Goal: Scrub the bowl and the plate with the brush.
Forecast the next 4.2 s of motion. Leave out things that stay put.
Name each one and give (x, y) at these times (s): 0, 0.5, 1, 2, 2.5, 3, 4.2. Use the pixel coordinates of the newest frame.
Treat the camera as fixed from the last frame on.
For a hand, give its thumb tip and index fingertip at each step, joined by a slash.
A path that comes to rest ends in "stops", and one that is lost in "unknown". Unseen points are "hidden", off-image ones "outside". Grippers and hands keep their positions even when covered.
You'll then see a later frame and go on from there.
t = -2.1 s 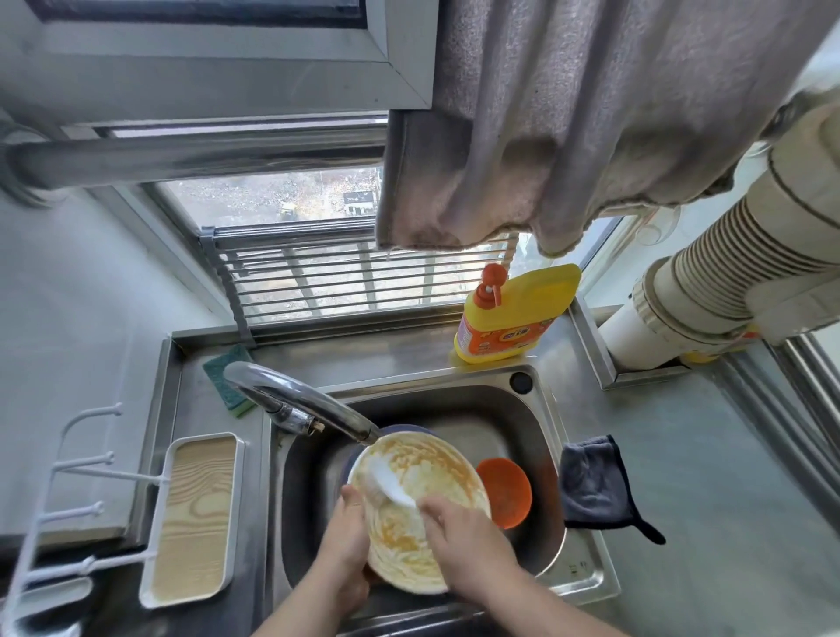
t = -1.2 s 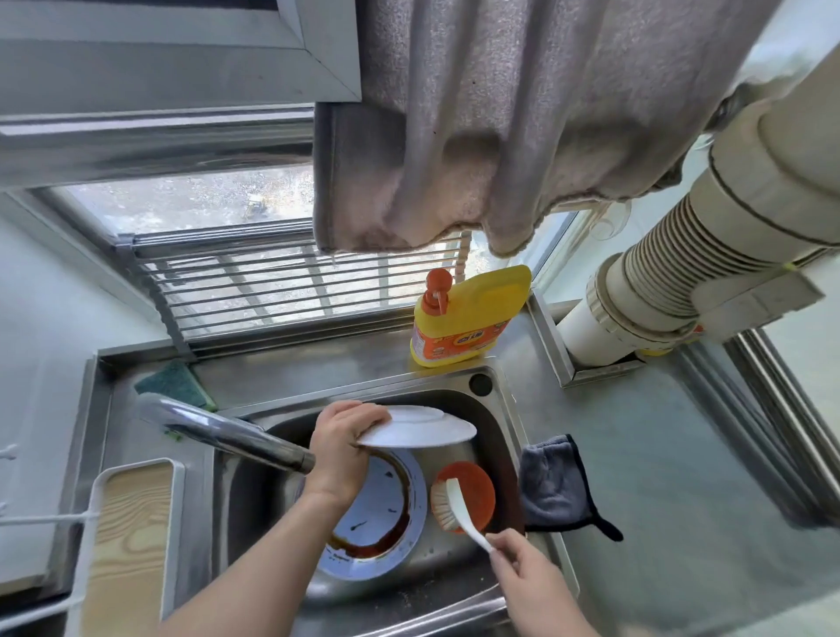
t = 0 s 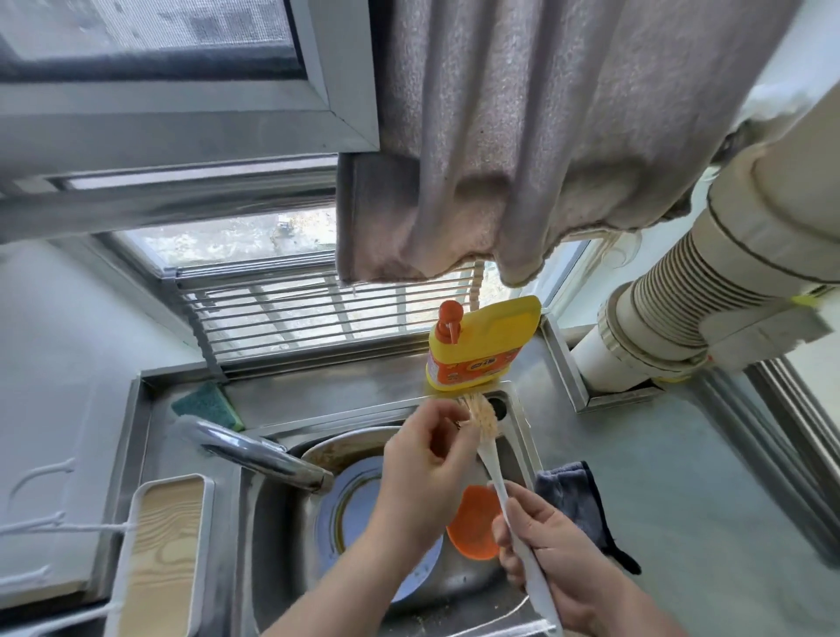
white dish brush: (505, 496) (492, 453) (481, 439) (479, 455) (477, 456) (476, 459) (452, 550)
left hand: (473, 427)/(473, 429) (455, 298)/(454, 303) (448, 305)/(451, 310) (436, 311)/(448, 321) (432, 302)/(445, 313) (435, 310)/(450, 323) (313, 531)/(316, 533)
right hand: (499, 505)/(481, 492) (490, 453)/(475, 448) (480, 440)/(465, 433) (474, 451)/(457, 447) (471, 452)/(456, 448) (474, 456)/(457, 449) (459, 557)/(448, 550)

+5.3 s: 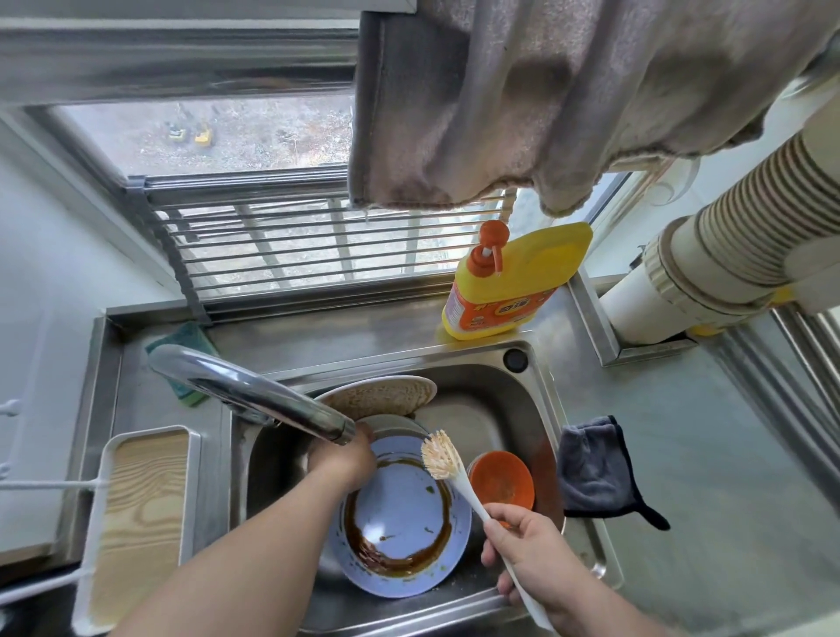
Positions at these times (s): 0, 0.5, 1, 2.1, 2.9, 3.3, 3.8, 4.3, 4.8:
white dish brush: (480, 512) (480, 517) (504, 513) (436, 467) (364, 508) (381, 535) (443, 501) (366, 542) (397, 582)
light blue plate: (400, 514) (394, 506) (378, 524) (393, 509) (391, 486) (385, 496) (369, 489) (362, 484) (358, 499)
left hand: (364, 448)/(362, 443) (367, 435)/(369, 440) (326, 518)/(367, 453) (317, 485)/(340, 473) (312, 497)/(331, 487) (313, 491)/(335, 479) (290, 482)/(316, 470) (289, 480)/(311, 474) (271, 478)/(298, 471)
right hand: (484, 521)/(473, 512) (487, 525)/(475, 516) (509, 523)/(498, 515) (447, 479)/(435, 477) (384, 514)/(372, 517) (397, 545)/(400, 547) (459, 507)/(449, 515) (392, 553)/(389, 552) (419, 596)/(419, 586)

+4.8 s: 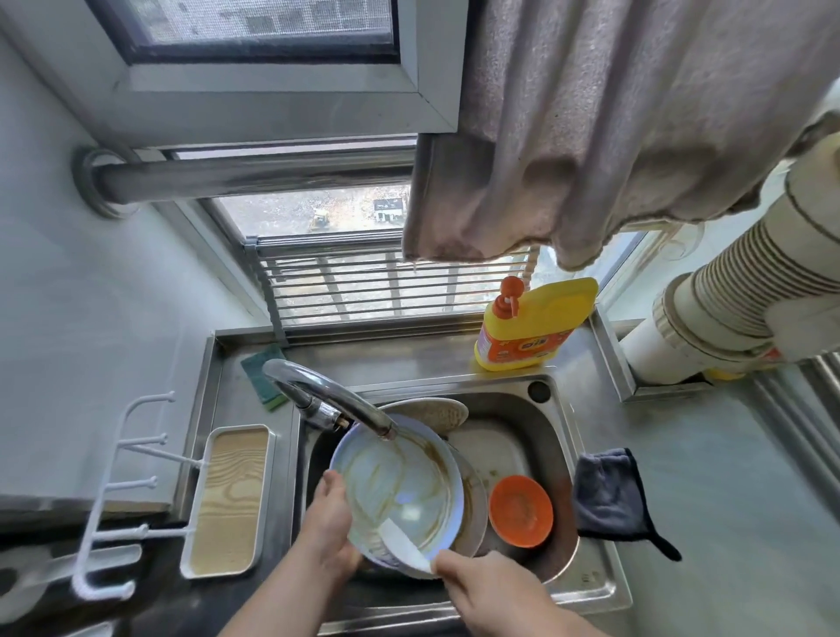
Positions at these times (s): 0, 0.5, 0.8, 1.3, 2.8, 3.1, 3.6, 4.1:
white dish brush: (424, 563) (470, 502) (397, 517) (406, 503) (482, 545) (459, 562) (472, 556) (458, 557)
light blue plate: (396, 493) (416, 511) (420, 495) (432, 492) (426, 484) (409, 484) (411, 483) (417, 456)
left hand: (328, 472)/(349, 470) (365, 499)/(372, 478) (355, 469)/(374, 475) (368, 468)/(382, 473) (413, 513)/(408, 506) (385, 516)/(375, 492) (373, 498)/(379, 471) (384, 473)/(383, 446)
right hand: (441, 576)/(441, 569) (486, 508)/(480, 522) (411, 522)/(402, 525) (413, 506)/(405, 513) (486, 549)/(480, 565) (476, 582)/(482, 590) (484, 574)/(485, 561) (475, 572)/(481, 573)

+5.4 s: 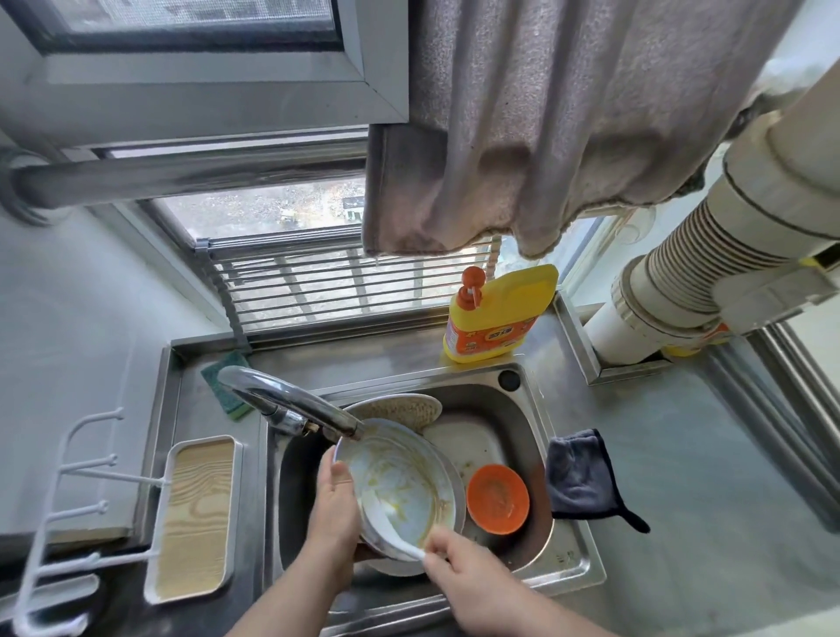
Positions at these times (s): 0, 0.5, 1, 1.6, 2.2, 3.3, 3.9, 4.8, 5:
white dish brush: (404, 546) (462, 511) (469, 511) (470, 474) (479, 493) (475, 532) (470, 535) (401, 533) (440, 490)
light blue plate: (396, 487) (400, 480) (411, 468) (405, 429) (397, 414) (406, 418) stops
cream shallow bowl: (400, 566) (400, 566) (400, 566) (400, 566) (400, 566) (403, 486) (386, 479) (355, 456) (370, 503)
left hand: (335, 456)/(353, 441) (350, 462)/(345, 436) (379, 481)/(382, 427) (359, 440)/(370, 434) (364, 433)/(363, 412) (354, 497)/(344, 496) (366, 495)/(380, 475) (368, 479)/(367, 443) (351, 479)/(363, 455)
right hand: (422, 555)/(432, 568) (477, 517)/(484, 533) (480, 515)/(485, 531) (471, 467)/(464, 477) (487, 492)/(478, 502) (499, 538)/(489, 545) (488, 550)/(483, 558) (407, 561)/(404, 562) (450, 502)/(450, 516)

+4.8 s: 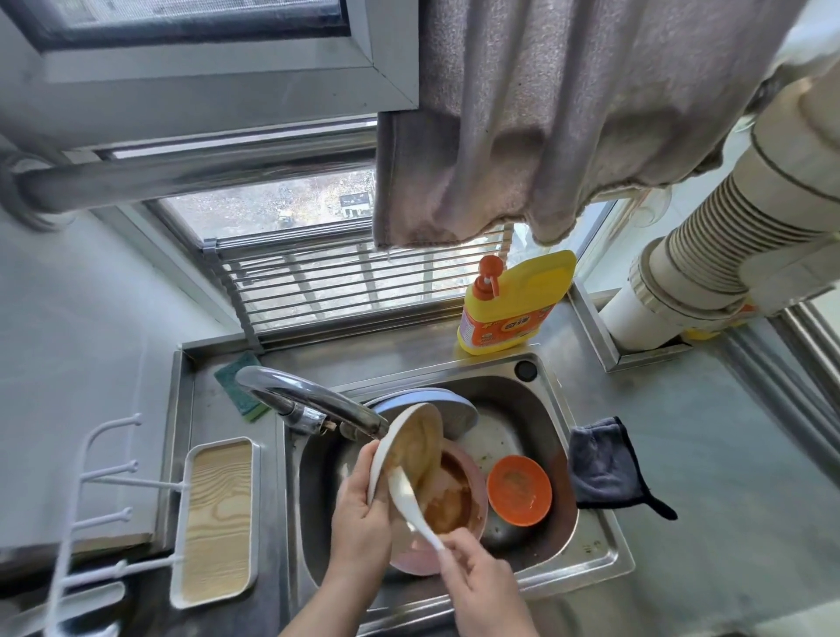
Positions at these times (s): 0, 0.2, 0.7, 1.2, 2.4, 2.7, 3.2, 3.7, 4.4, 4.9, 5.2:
white dish brush: (427, 529) (463, 484) (449, 483) (472, 512) (440, 568) (394, 555) (428, 579) (430, 500) (411, 500) (454, 576) (466, 456)
cream shallow bowl: (408, 454) (420, 502) (416, 523) (405, 522) (380, 513) (407, 519) (380, 547) (416, 554) (405, 527) (377, 532) (409, 533)
left hand: (390, 476)/(388, 440) (372, 477)/(384, 452) (344, 498)/(362, 482) (333, 502)/(352, 492) (313, 487)/(327, 477) (335, 506)/(349, 495) (318, 505)/(334, 493) (369, 511)/(384, 489) (356, 491)/(367, 472) (318, 490)/(338, 477) (349, 474)/(368, 458)
right hand: (435, 557)/(431, 558) (474, 496)/(474, 510) (464, 491)/(469, 505) (488, 509)/(491, 523) (461, 573)/(468, 579) (410, 563)/(421, 577) (445, 576)/(451, 590) (454, 500)/(450, 519) (423, 514)/(408, 528) (472, 561)/(479, 569) (488, 460)/(482, 461)

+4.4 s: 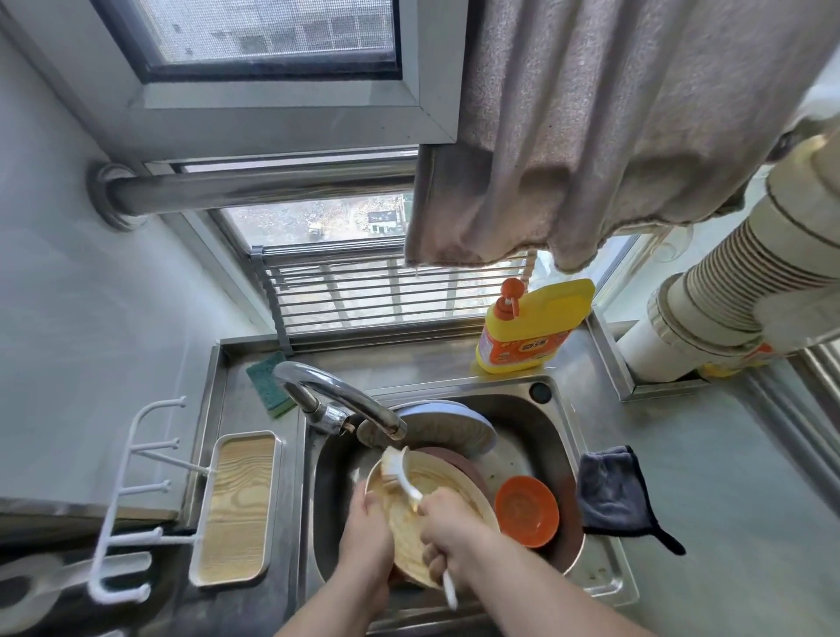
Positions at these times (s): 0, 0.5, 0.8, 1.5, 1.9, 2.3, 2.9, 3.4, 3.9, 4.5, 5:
white dish brush: (420, 506) (457, 582) (476, 468) (432, 458) (451, 492) (480, 501) (480, 571) (510, 558) (484, 516) (435, 498) (473, 536)
cream shallow bowl: (417, 519) (396, 520) (425, 522) (381, 511) (389, 520) (407, 514) (397, 523) (417, 496) (467, 427) (449, 454) (405, 492)
left hand: (368, 492)/(380, 476) (332, 487)/(352, 477) (363, 475)/(382, 462) (364, 456)/(380, 443) (377, 467)/(397, 454) (383, 452)/(399, 438) (341, 490)/(355, 473) (382, 522)/(386, 502) (412, 438)/(450, 449) (419, 466)/(410, 453) (369, 485)/(364, 457)
right hand: (431, 520)/(416, 532) (476, 570)/(482, 579) (498, 474)/(492, 474) (486, 461)/(435, 447) (481, 503)/(455, 489) (518, 510)/(491, 496) (497, 588)/(484, 565) (537, 569)/(513, 551) (505, 527)/(495, 504) (462, 518)/(453, 517) (492, 557)/(482, 567)

